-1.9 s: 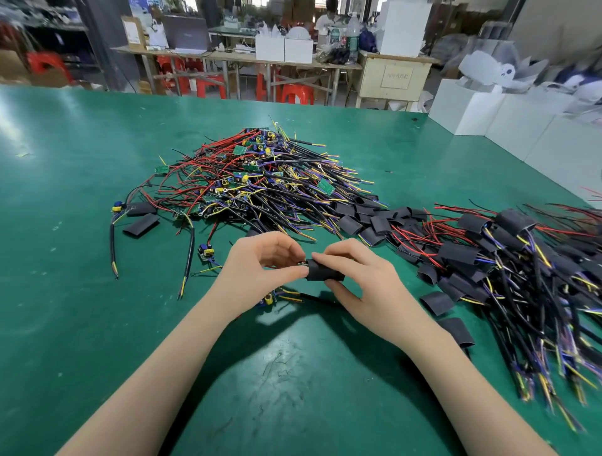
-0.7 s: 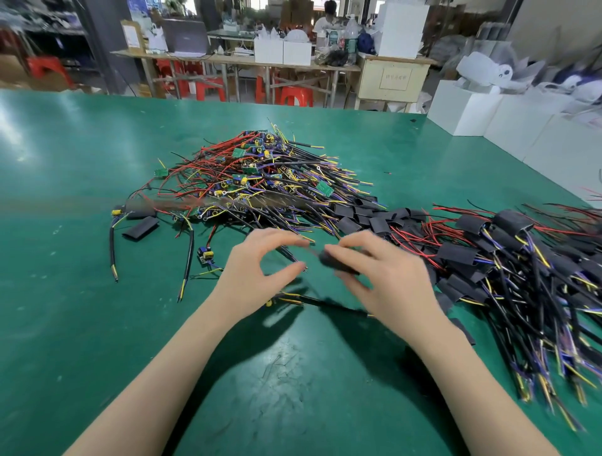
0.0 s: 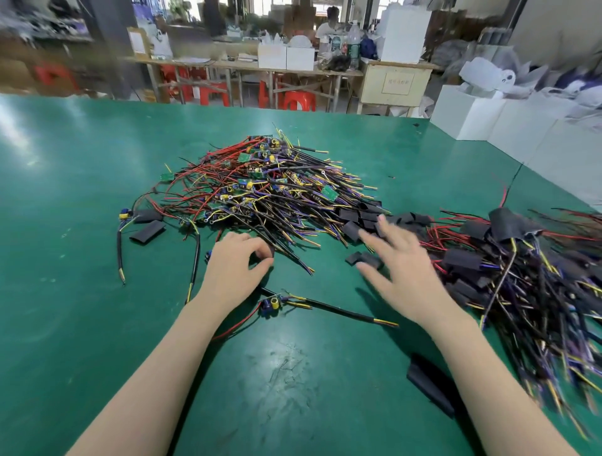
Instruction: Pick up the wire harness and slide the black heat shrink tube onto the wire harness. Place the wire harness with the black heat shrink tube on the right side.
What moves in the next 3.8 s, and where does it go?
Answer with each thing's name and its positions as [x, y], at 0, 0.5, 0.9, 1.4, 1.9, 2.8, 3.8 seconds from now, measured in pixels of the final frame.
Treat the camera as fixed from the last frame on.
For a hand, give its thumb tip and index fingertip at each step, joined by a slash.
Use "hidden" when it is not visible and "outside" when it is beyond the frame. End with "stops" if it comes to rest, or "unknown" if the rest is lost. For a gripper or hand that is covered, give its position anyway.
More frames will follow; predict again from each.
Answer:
wire harness with small circuit board: hidden hidden hidden [251, 216] [235, 215] [260, 239] [282, 266]
black heat shrink tube: [371, 260] [371, 260] [390, 273] [388, 273] [392, 273] [399, 251] [360, 279]
left hand: [270, 260]/[268, 258] [251, 219]/[260, 198] [250, 217]/[255, 225] [251, 210]/[260, 191] [244, 218]/[251, 211] [272, 238]/[285, 236] [300, 265]/[307, 271]
right hand: [359, 264]/[362, 234] [371, 271]/[376, 251] [370, 276]/[378, 271] [370, 275]/[374, 265] [375, 275]/[384, 273] [382, 257]/[385, 242] [356, 296]/[352, 270]

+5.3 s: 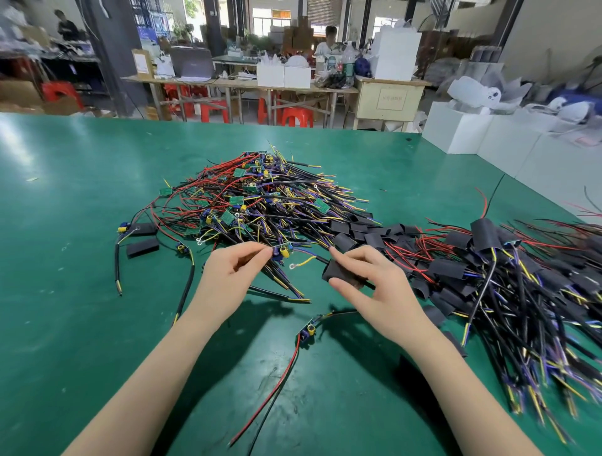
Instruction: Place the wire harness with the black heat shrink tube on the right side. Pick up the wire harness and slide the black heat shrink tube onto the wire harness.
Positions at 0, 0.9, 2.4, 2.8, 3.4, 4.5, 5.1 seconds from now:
wire harness with small circuit board: [285, 252] [297, 278] [314, 290] [315, 290] [316, 293] [511, 237] [516, 239]
black heat shrink tube: [340, 274] [328, 281] [338, 293] [338, 294] [330, 294] [508, 232] [512, 234]
wire harness with small circuit board: [309, 332] [309, 332] [309, 332] [309, 332] [309, 332] [313, 326] [316, 291]
left hand: [269, 249]/[280, 252] [286, 268]/[296, 281] [303, 279]/[308, 298] [303, 280]/[306, 293] [306, 282]/[308, 295] [327, 332]/[310, 313] [296, 273]/[300, 273]
right hand: [331, 280]/[328, 249] [334, 276]/[323, 265] [334, 306]/[323, 277] [330, 308]/[322, 281] [323, 308]/[317, 279] [505, 234]/[532, 238] [414, 269]/[411, 260]

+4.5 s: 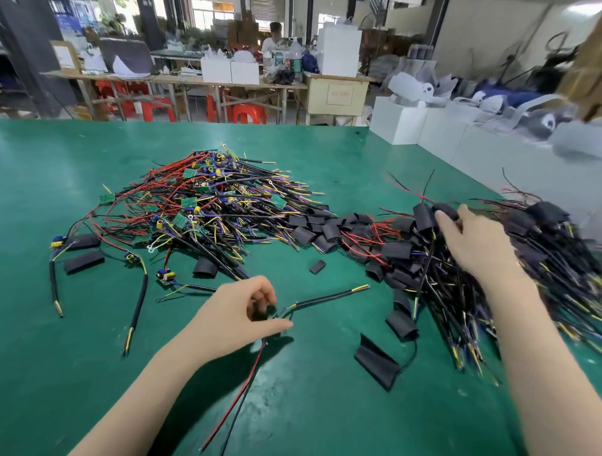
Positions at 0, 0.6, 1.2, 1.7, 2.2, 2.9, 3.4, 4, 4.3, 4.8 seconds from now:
wire harness with small circuit board: [271, 316] [255, 281] [261, 289] [271, 290] [271, 288] [261, 292] [263, 295] [256, 286] stops
black heat shrink tube: [374, 271] [374, 271] [361, 269] [354, 271] [353, 272] [350, 277] [351, 278] [359, 263] [354, 262] [336, 272]
left hand: [292, 323]/[274, 307] [256, 269]/[260, 269] [261, 277]/[276, 279] [283, 276]/[284, 300] [286, 281]/[284, 291] [270, 291]/[270, 302] [274, 291]/[273, 303] [266, 285]/[270, 301] stops
right hand: [442, 213]/[464, 215] [368, 253]/[364, 245] [354, 269]/[364, 262] [347, 271]/[348, 259] [339, 273]/[349, 258] [332, 277]/[353, 271] [338, 276]/[357, 275] [361, 271]/[356, 260] [363, 269]/[352, 255] [347, 274]/[334, 260]

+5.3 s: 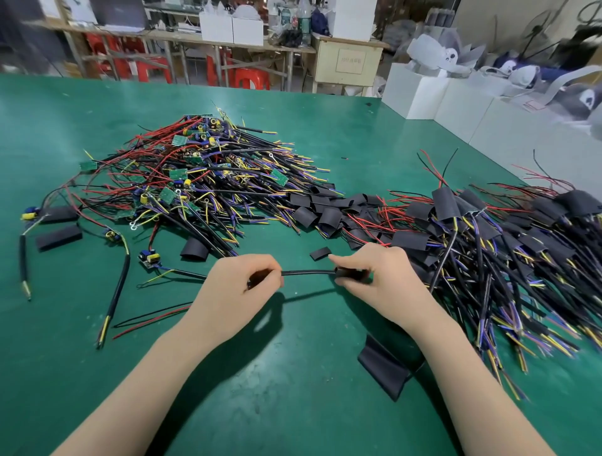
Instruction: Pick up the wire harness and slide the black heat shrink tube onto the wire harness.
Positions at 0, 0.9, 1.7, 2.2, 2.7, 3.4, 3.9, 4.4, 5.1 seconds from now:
wire harness with small circuit board: [262, 276] [254, 286] [284, 280] [284, 283] [286, 278] [287, 279] [287, 274] [289, 273] [294, 271]
black heat shrink tube: [351, 275] [312, 300] [308, 284] [312, 276] [311, 283] [310, 280] [306, 274] [300, 271] [302, 269]
left hand: [275, 273]/[278, 288] [273, 293]/[270, 289] [285, 289]/[279, 273] [285, 305]/[283, 274] [277, 289]/[292, 265] [283, 286]/[296, 269] [276, 284]/[279, 266] [281, 284]/[285, 263] [282, 282]/[285, 265]
right hand: [341, 279]/[330, 259] [313, 309]/[302, 287] [303, 297]/[295, 272] [308, 291]/[302, 264] [312, 297]/[300, 275] [311, 295]/[301, 270] [308, 285]/[297, 260] [303, 275]/[291, 254] [306, 277]/[299, 245]

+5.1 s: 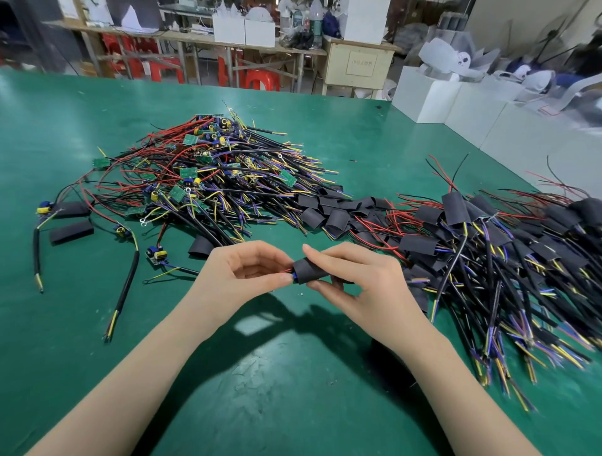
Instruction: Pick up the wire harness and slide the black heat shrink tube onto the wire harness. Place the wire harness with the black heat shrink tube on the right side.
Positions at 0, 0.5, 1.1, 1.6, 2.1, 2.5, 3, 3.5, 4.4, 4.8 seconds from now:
wire harness with small circuit board: [301, 272] [461, 217] [480, 210] stops
black heat shrink tube: [309, 270] [456, 209] [477, 209] stops
wire harness with small circuit board: hidden [212, 240] [218, 237] [220, 239] [234, 235] [237, 252] [251, 257] [266, 264] [270, 274] [274, 276]
black heat shrink tube: hidden hidden hidden hidden [338, 234] [349, 234] [344, 240] [330, 260] [307, 269] [300, 274]
left hand: [289, 282]/[292, 266] [221, 254]/[230, 228] [236, 247]/[235, 243] [228, 258]/[239, 239] [236, 224]/[260, 207] [252, 251]/[259, 244] [261, 260]/[270, 253] [277, 265]/[291, 251] [287, 282]/[288, 265] [283, 288]/[284, 263]
right hand: [313, 278]/[307, 246] [455, 220]/[478, 194] [362, 245]/[362, 234] [353, 248]/[342, 231] [327, 241]/[325, 228] [351, 247]/[349, 229] [344, 253]/[339, 234] [333, 271]/[327, 257] [311, 282]/[302, 262] [304, 286]/[293, 265]

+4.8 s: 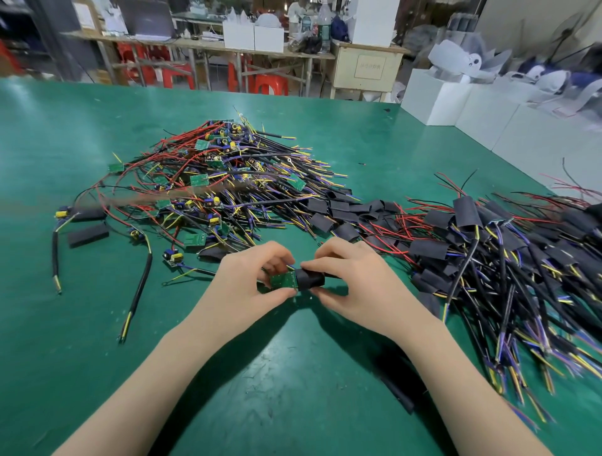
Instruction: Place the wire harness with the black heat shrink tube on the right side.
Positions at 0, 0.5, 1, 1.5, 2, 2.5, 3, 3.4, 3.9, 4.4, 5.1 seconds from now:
wire harness with small circuit board: [284, 280] [282, 282] [288, 281] [290, 276] [289, 271] [289, 267] [290, 270] stops
right hand: [314, 290]/[303, 269] [310, 292]/[301, 271] [316, 290]/[308, 268] [317, 286]/[310, 262] [315, 282]/[308, 258] [313, 281]/[310, 255] [315, 281]/[311, 257] [315, 283]/[312, 261] stops

